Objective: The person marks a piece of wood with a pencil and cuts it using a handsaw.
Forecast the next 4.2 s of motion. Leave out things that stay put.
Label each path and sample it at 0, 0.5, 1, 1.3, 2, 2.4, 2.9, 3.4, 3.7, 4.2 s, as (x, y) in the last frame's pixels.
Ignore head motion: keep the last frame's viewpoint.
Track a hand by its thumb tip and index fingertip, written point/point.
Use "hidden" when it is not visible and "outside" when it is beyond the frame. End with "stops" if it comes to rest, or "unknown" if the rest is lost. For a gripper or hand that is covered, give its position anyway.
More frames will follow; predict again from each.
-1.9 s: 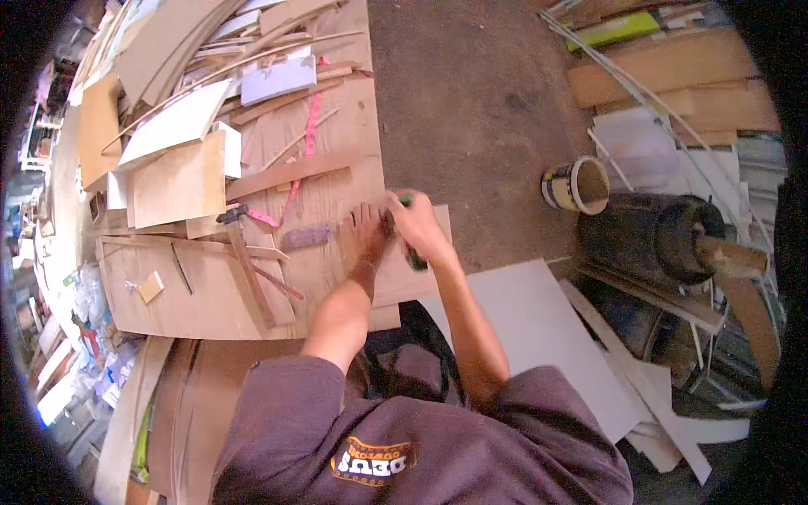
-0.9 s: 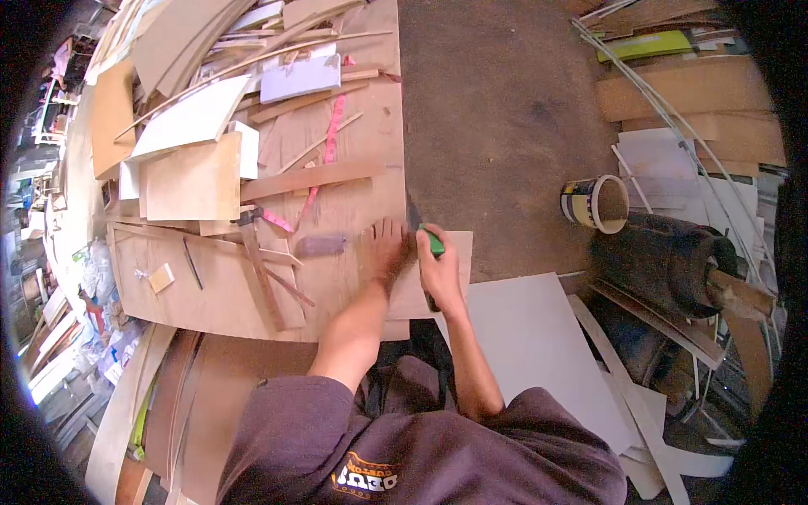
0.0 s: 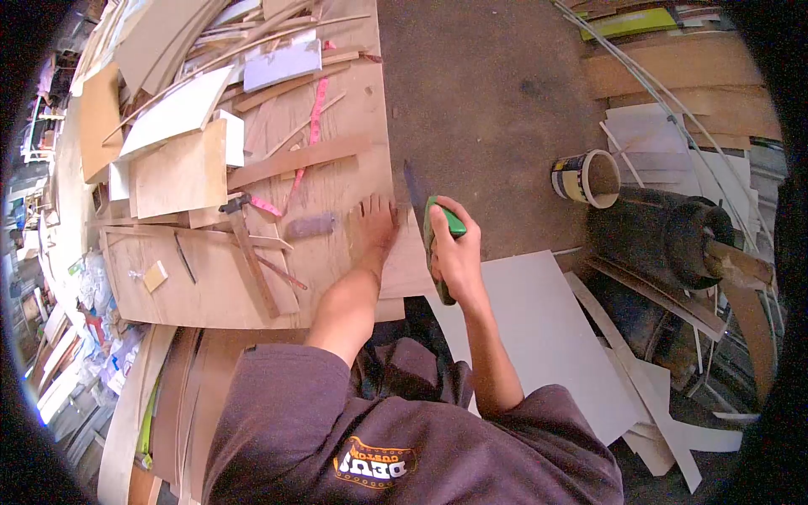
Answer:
handsaw with green handle: (432, 220) (445, 207) (491, 216) (473, 189) (508, 153) (456, 165) (318, 187) (303, 190) stops
square plywood panel: (407, 255) (413, 254) (404, 253) (403, 252) (395, 231) (279, 263) (248, 354) (265, 385) (246, 359) (183, 309)
left hand: (393, 205)/(386, 203) (398, 206)/(387, 201) (381, 239)/(350, 219) (377, 238)/(337, 226) (396, 290)/(402, 293) (295, 325)/(286, 336) (222, 383)/(221, 378) (235, 421)/(237, 416) (200, 375)/(203, 370) (134, 277)/(137, 269)
right hand: (436, 210)/(437, 200) (436, 222)/(446, 203) (473, 242)/(473, 225) (455, 218)/(459, 188) (514, 186)/(521, 161) (451, 231)/(449, 210) (325, 274)/(293, 256) (300, 254)/(282, 236) (213, 337)/(184, 311) (179, 265)/(188, 258)

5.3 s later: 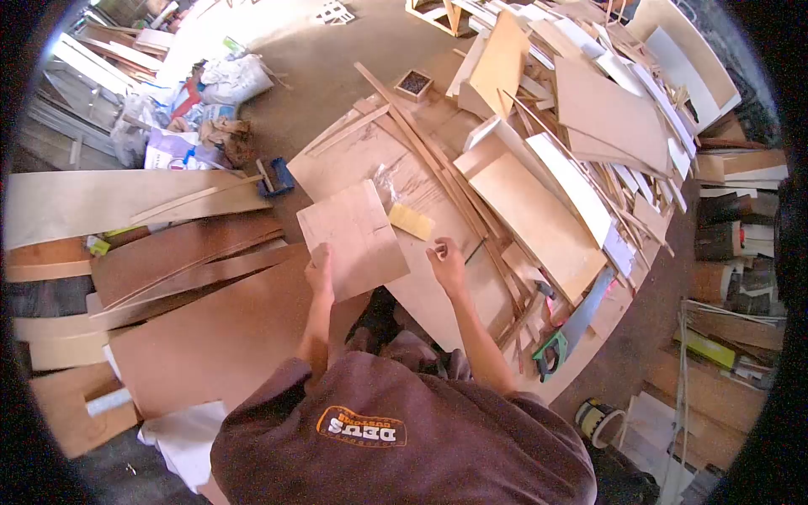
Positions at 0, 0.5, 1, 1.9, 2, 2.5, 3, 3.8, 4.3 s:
square plywood panel: (353, 240) (351, 220) (344, 213) (346, 211) (346, 211) (347, 209) (349, 207) (349, 222) (349, 220)
small yellowish wood block: (410, 221) (419, 226) (381, 228) (383, 227) (383, 227) (382, 224) (384, 225) (388, 230) (389, 232)
left hand: (327, 244)/(328, 247) (338, 230)/(316, 219) (374, 243)/(371, 217) (369, 238)/(374, 214) (366, 237)/(372, 215) (364, 235)/(375, 220) (365, 227)/(371, 213) (372, 214)/(388, 213) (370, 214)/(385, 213)
right hand: (427, 251)/(436, 241) (418, 240)/(429, 229) (378, 247)/(388, 229) (385, 244)/(394, 237) (385, 245)/(394, 236) (385, 245)/(395, 226) (390, 246)/(402, 232) (389, 257)/(404, 235) (400, 260)/(398, 235)

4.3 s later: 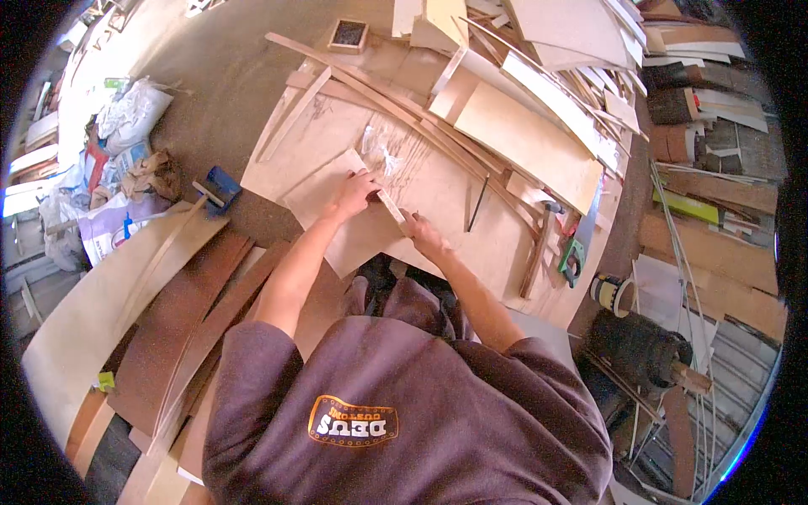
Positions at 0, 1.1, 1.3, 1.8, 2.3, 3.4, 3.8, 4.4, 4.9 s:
left hand: (363, 199)/(378, 191) (372, 220)/(367, 196) (367, 215)/(353, 191) (354, 227)/(345, 213) (373, 234)/(366, 216) (373, 229)/(368, 220) (373, 227)/(368, 214) stops

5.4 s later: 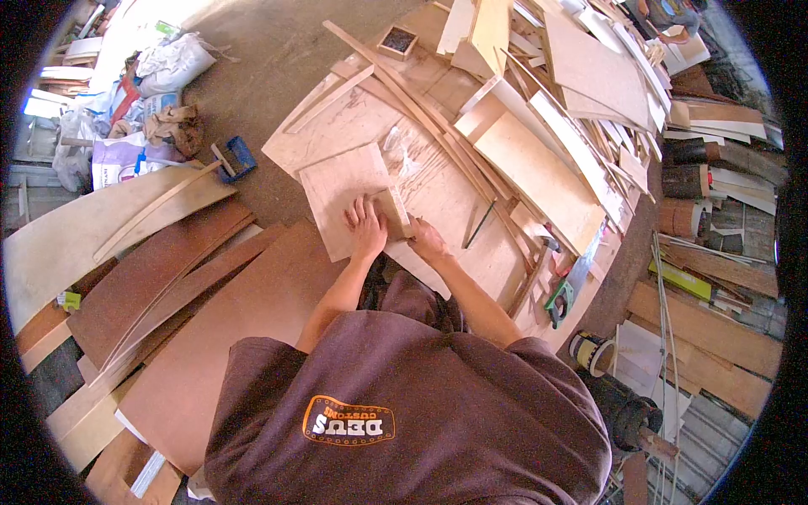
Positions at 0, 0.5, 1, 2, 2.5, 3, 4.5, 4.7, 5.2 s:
dark pencil: (478, 223) (478, 223) (478, 223) (479, 212) (394, 228) (393, 228) (390, 224) (387, 220) (386, 211)
right hand: (408, 239)/(409, 211) (408, 241)/(409, 211) (408, 240)/(410, 211) (473, 226)/(485, 210) (403, 253)/(403, 236) (403, 253)/(399, 233) (395, 248)/(392, 231) (393, 242)/(393, 234) (390, 236)/(388, 222)

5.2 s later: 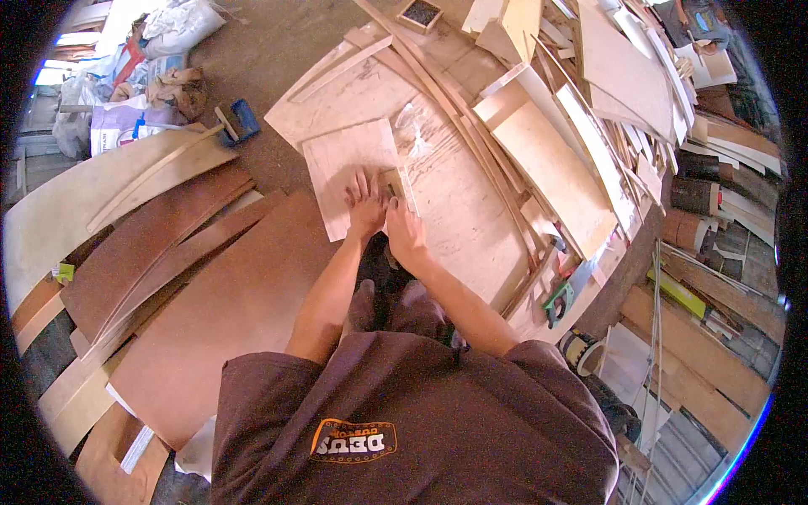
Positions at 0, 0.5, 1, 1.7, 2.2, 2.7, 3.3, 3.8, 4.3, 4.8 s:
square plywood panel: (352, 175) (352, 176) (353, 176) (355, 176) (357, 178) (356, 178) (356, 176) (357, 176) (359, 180) (449, 166)
small yellowish wood block: (398, 187) (398, 187) (398, 187) (398, 187) (398, 187) (398, 187) (398, 187) (461, 182) stops
dark pencil: (391, 193) (390, 185) (393, 198) (397, 214) (403, 231) (432, 219) (455, 222) stops
left hand: (391, 197)/(374, 170) (386, 195)/(375, 170) (389, 198)/(375, 171) (383, 199)/(373, 171) (383, 201)/(372, 172) (385, 196)/(374, 170) (386, 202)/(375, 174) (379, 214)/(374, 176) (354, 179)/(321, 156) (420, 170)/(376, 134)
right hand: (394, 220)/(393, 205) (393, 212)/(393, 198) (399, 224)/(398, 208) (405, 240)/(405, 226) (412, 257)/(411, 243) (443, 245)/(441, 231) (422, 209)/(439, 184) (470, 198)/(484, 181) (398, 213)/(413, 192) (518, 188)/(522, 171)

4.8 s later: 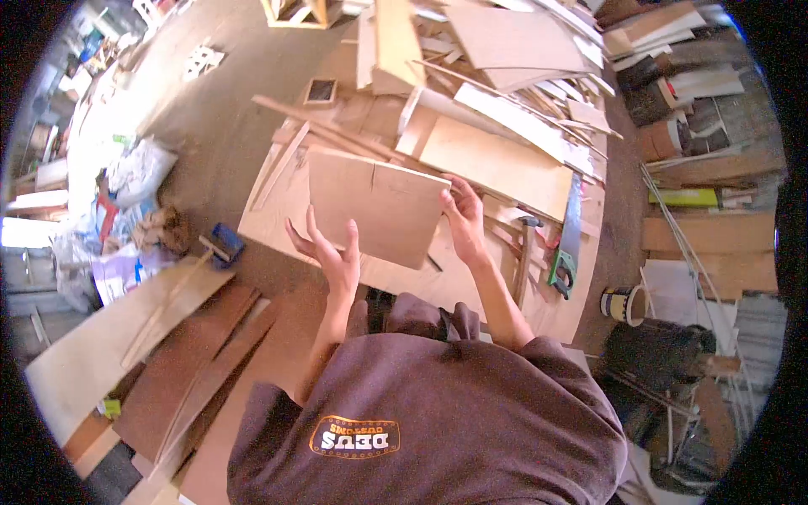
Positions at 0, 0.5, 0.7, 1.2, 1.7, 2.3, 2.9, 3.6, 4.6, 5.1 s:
handsaw with green handle: (569, 237) (569, 237) (569, 237) (569, 237) (569, 236) (593, 271) (637, 306) (629, 287) (635, 287) (627, 300)
square plywood panel: (376, 207) (528, 260) (551, 278) (575, 293) (534, 284) (556, 281) (585, 307) (610, 302) (625, 272) (606, 276)
left hand: (352, 222)/(307, 211) (512, 196)/(493, 213) (535, 211)/(522, 227) (578, 237)/(563, 248) (534, 228)/(523, 243) (550, 226)/(546, 234) (586, 262)/(577, 268) (599, 266)/(595, 257) (611, 279)/(599, 278) (607, 269)/(593, 264)
right hand: (438, 195)/(437, 180) (559, 212)/(557, 200) (578, 235)/(577, 224) (596, 257)/(596, 246) (560, 280)/(566, 276) (596, 283)/(599, 282) (647, 319)/(640, 327) (638, 291)/(635, 297) (644, 291)/(644, 296) (639, 304)/(637, 311)

